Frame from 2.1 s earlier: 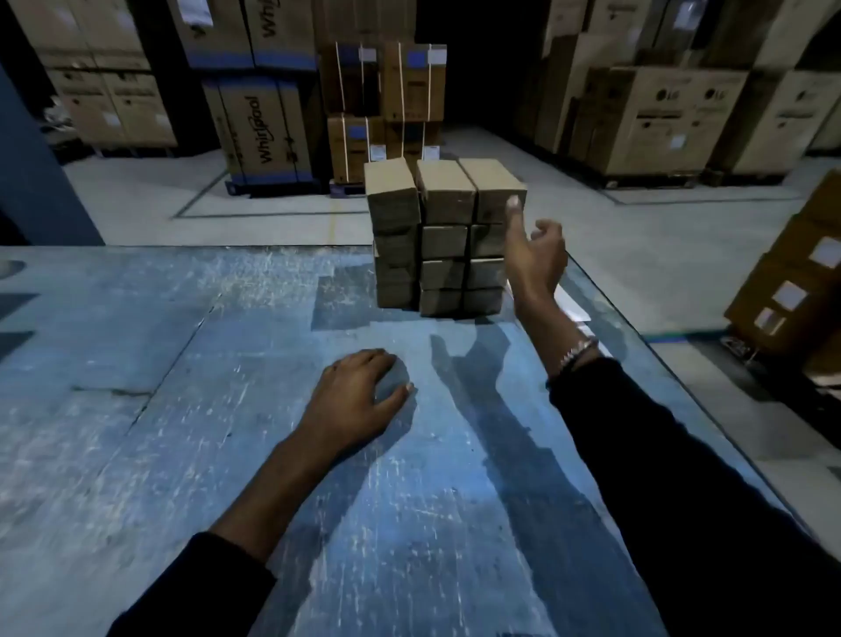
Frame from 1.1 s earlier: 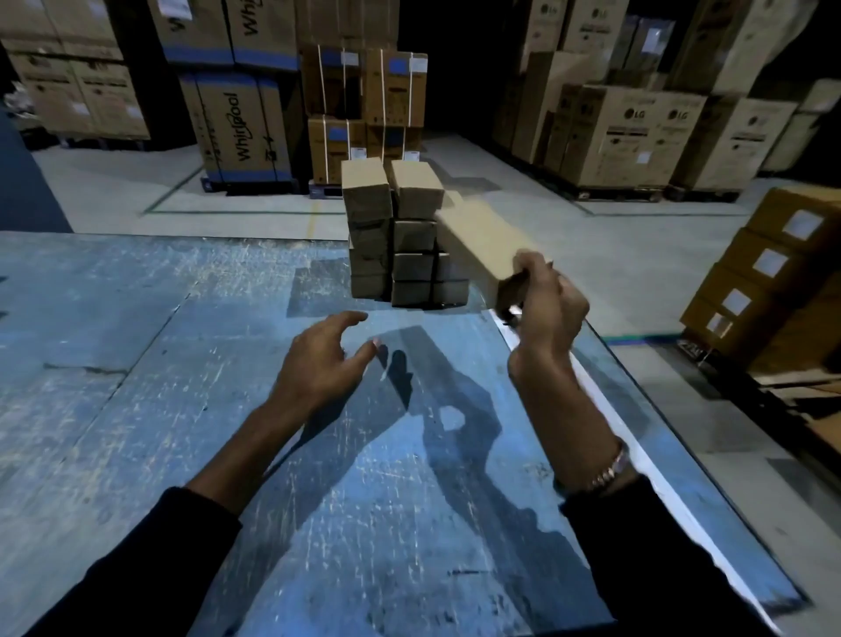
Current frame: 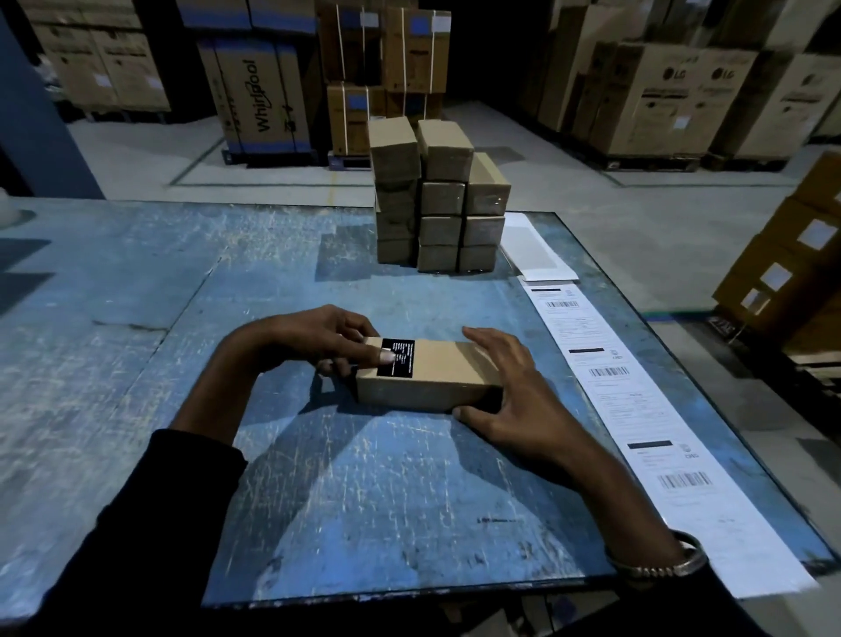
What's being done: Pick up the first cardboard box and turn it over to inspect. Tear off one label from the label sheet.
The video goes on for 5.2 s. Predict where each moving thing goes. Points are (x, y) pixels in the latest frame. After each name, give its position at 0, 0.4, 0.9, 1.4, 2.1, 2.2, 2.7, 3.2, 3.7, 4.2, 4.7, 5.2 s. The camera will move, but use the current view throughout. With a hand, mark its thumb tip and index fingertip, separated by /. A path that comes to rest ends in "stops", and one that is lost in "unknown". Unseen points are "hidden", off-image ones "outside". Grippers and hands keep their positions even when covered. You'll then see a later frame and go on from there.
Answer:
white barcode shipping label: (703, 506) (703, 506) (703, 506) (703, 506) (703, 506) (703, 506) (724, 528) (726, 531) (724, 531) (721, 528) (722, 531) (701, 525)
long white label sheet strip: (615, 381) (615, 381) (615, 381) (615, 381) (615, 381) (615, 381) (624, 403) (627, 406) (629, 407) (631, 408) stops
left hand: (387, 355)/(382, 353) (386, 390)/(385, 368) (413, 414)/(415, 352) (663, 544)/(636, 486) (629, 542)/(622, 505) (643, 551)/(633, 546) (722, 580)/(722, 578) (710, 589)/(715, 588) (706, 591)/(712, 585) (685, 581)/(697, 580) (687, 584)/(701, 586) (682, 589)/(690, 601)
right hand: (459, 411)/(464, 331) (468, 410)/(470, 331) (521, 430)/(546, 348) (703, 522)/(693, 483) (685, 583)/(667, 550) (688, 569)/(677, 550) (732, 573)/(722, 566) (728, 572)/(715, 566) (722, 578)/(706, 566) (721, 584)/(708, 571) (716, 582)/(708, 578) (724, 521)/(725, 526)

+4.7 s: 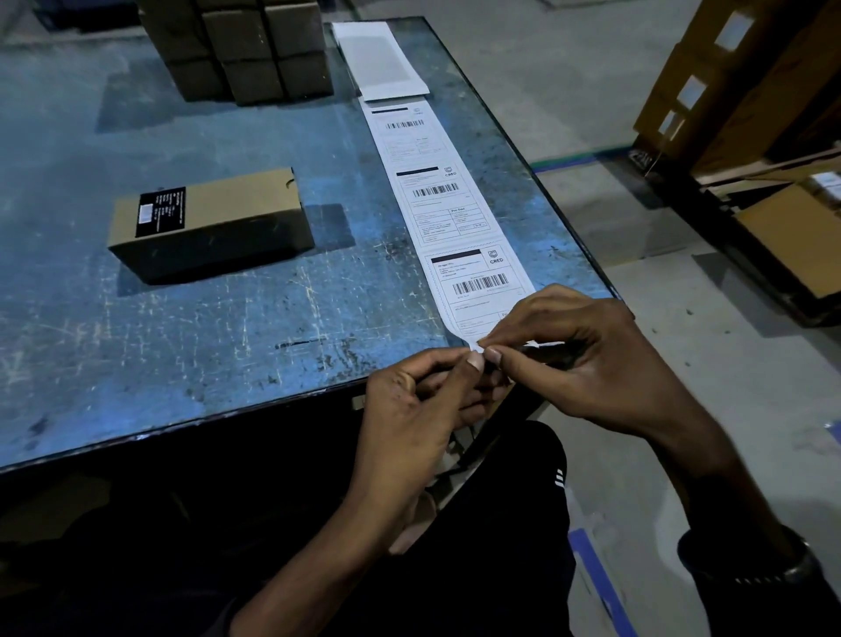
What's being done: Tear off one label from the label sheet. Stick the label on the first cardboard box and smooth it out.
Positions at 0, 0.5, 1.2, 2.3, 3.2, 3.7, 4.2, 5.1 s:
white barcode shipping label: (488, 298) (479, 302) (486, 306) (507, 225) (523, 170) (588, 101) (429, 102) (169, 168)
left hand: (474, 359)/(485, 357) (468, 364)/(473, 372) (473, 350)/(466, 320) (483, 327)/(476, 286) (492, 341)/(469, 293) (491, 327)/(473, 290) (338, 135)/(373, 205) (167, 126)/(199, 153)
right hand: (497, 351)/(490, 349) (513, 296)/(512, 300) (503, 284)/(510, 293) (533, 165)/(531, 181) (567, 86)/(554, 106) (645, 34)/(622, 56) (487, 45)/(481, 59) (298, 212)/(297, 242)

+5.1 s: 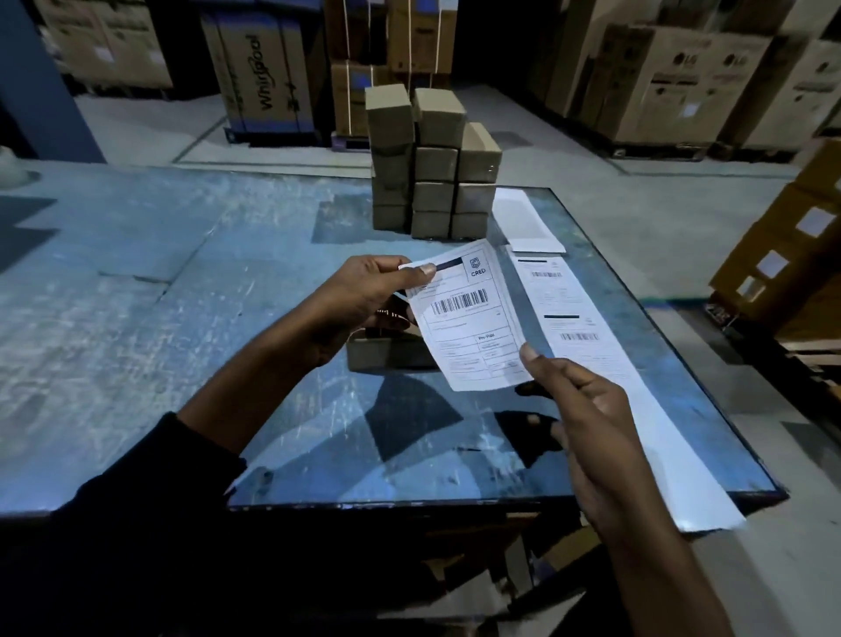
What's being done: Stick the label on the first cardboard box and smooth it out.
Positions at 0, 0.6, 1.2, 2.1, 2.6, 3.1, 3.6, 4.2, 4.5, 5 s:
white barcode shipping label: (467, 317) (448, 306) (442, 322) (443, 326) (442, 332) (443, 332) (444, 334) (444, 335) (450, 330) (440, 319)
left hand: (428, 273)/(434, 290) (422, 268)/(421, 280) (420, 286)/(418, 294) (420, 290)/(417, 300) (419, 296)/(416, 306) (417, 297)/(415, 308) (415, 297)/(413, 307) (418, 296)/(410, 312) (417, 287)/(411, 309) (415, 297)/(411, 305)
right hand: (526, 354)/(512, 373) (495, 353)/(483, 366) (487, 361)/(471, 366) (486, 362)/(476, 372) (484, 365)/(474, 376) (486, 364)/(480, 383) (487, 364)/(482, 389) (477, 363)/(479, 395) (519, 324)/(521, 337) (428, 318)/(430, 292)

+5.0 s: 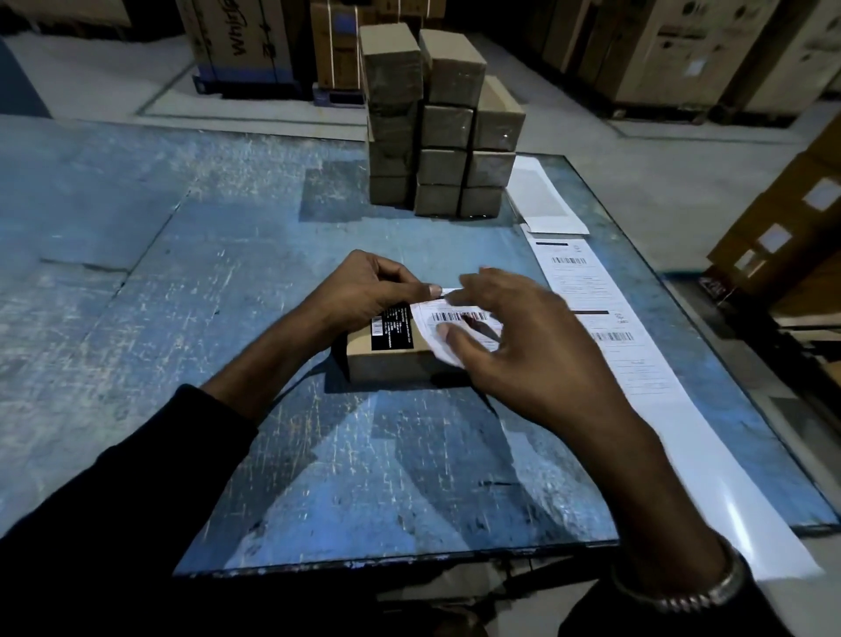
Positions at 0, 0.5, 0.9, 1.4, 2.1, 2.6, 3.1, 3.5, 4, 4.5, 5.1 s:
small cardboard box with black sticker: (427, 340) (427, 340) (427, 340) (427, 340) (427, 339) (429, 335) (429, 335) (429, 336) (433, 338) (433, 337) (433, 319)
white barcode shipping label: (460, 324) (465, 329) (466, 331) (466, 332) (458, 338) (468, 330) (468, 330) (458, 344) (468, 345) (466, 343) (473, 322)
left hand: (428, 295)/(422, 303) (433, 292)/(423, 300) (430, 290)/(424, 298) (433, 291)/(426, 303) (402, 361)/(411, 306) (386, 371)/(387, 311) (382, 367)/(388, 309) (378, 370)/(390, 312) (381, 369)/(391, 310) (380, 370)/(390, 310) (385, 337)/(391, 293)
right hand: (450, 328)/(450, 295) (386, 370)/(412, 308) (390, 349)/(404, 306) (403, 337)/(432, 289) (478, 325)/(489, 291) (409, 344)/(412, 293) (402, 335)/(414, 285) (465, 341)/(460, 292) (525, 316)/(532, 289) (447, 347)/(440, 295) (543, 290)/(499, 278)

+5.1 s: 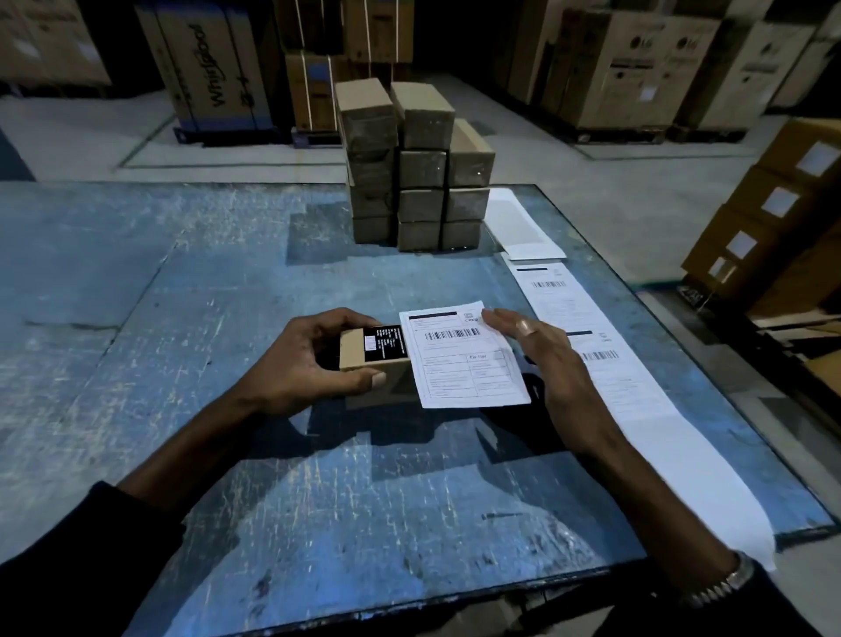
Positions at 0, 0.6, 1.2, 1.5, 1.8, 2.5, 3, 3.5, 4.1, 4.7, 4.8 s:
small cardboard box with black sticker: (423, 355) (403, 340) (399, 348) (401, 346) (391, 338) (397, 337) (394, 338) (409, 334) stops
white barcode shipping label: (463, 355) (440, 343) (435, 348) (439, 346) (429, 338) (430, 335) (423, 338) (439, 333) (451, 338) stops
left hand: (378, 376)/(381, 331) (350, 340)/(362, 307) (347, 328)/(362, 314) (360, 323)/(366, 317) (345, 317)/(351, 328) (355, 316)/(350, 328) (395, 316)/(357, 304) (409, 359)/(362, 305) (393, 334)/(371, 319) stops
right hand: (525, 320)/(483, 310) (457, 322)/(462, 313) (463, 386)/(462, 329) (453, 313)/(461, 322) (425, 376)/(454, 319) (423, 372)/(448, 330) (412, 372)/(449, 310) (432, 373)/(457, 311) (407, 358)/(466, 311) (403, 369)/(481, 306) (401, 368)/(481, 304)

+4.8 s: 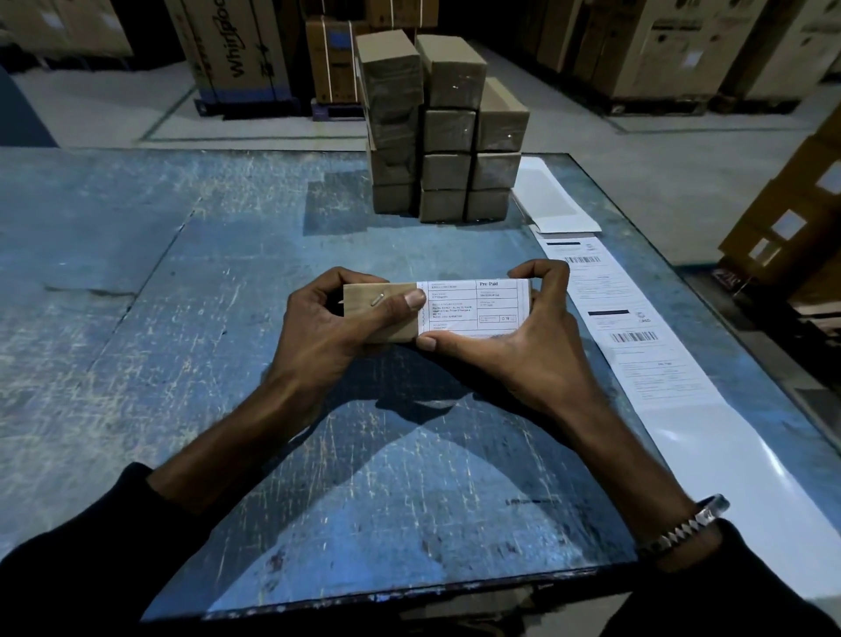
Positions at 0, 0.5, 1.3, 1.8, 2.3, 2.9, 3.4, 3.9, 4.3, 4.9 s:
small cardboard box with black sticker: (436, 310) (420, 292) (421, 285) (414, 275) (429, 295) (420, 320) (437, 322) (434, 327) (437, 331) (430, 334)
white barcode shipping label: (473, 307) (455, 290) (454, 281) (449, 270) (465, 288) (449, 319) (463, 330) (458, 334) stops
left hand: (414, 303)/(389, 296) (388, 284)/(376, 284) (424, 311)/(372, 272) (403, 299)/(358, 257) (418, 337)/(366, 250) (412, 310)/(389, 293) (433, 318)/(395, 298) (409, 306)/(391, 301) (407, 308)/(397, 306) (414, 298)/(399, 300)
right hand: (422, 342)/(511, 276) (464, 330)/(499, 279) (455, 322)/(484, 263) (517, 276)/(498, 248) (491, 302)/(483, 285) (449, 327)/(476, 262) (462, 298)/(489, 267) (483, 271)/(477, 268) (498, 281)/(485, 265) (517, 280)/(480, 274)

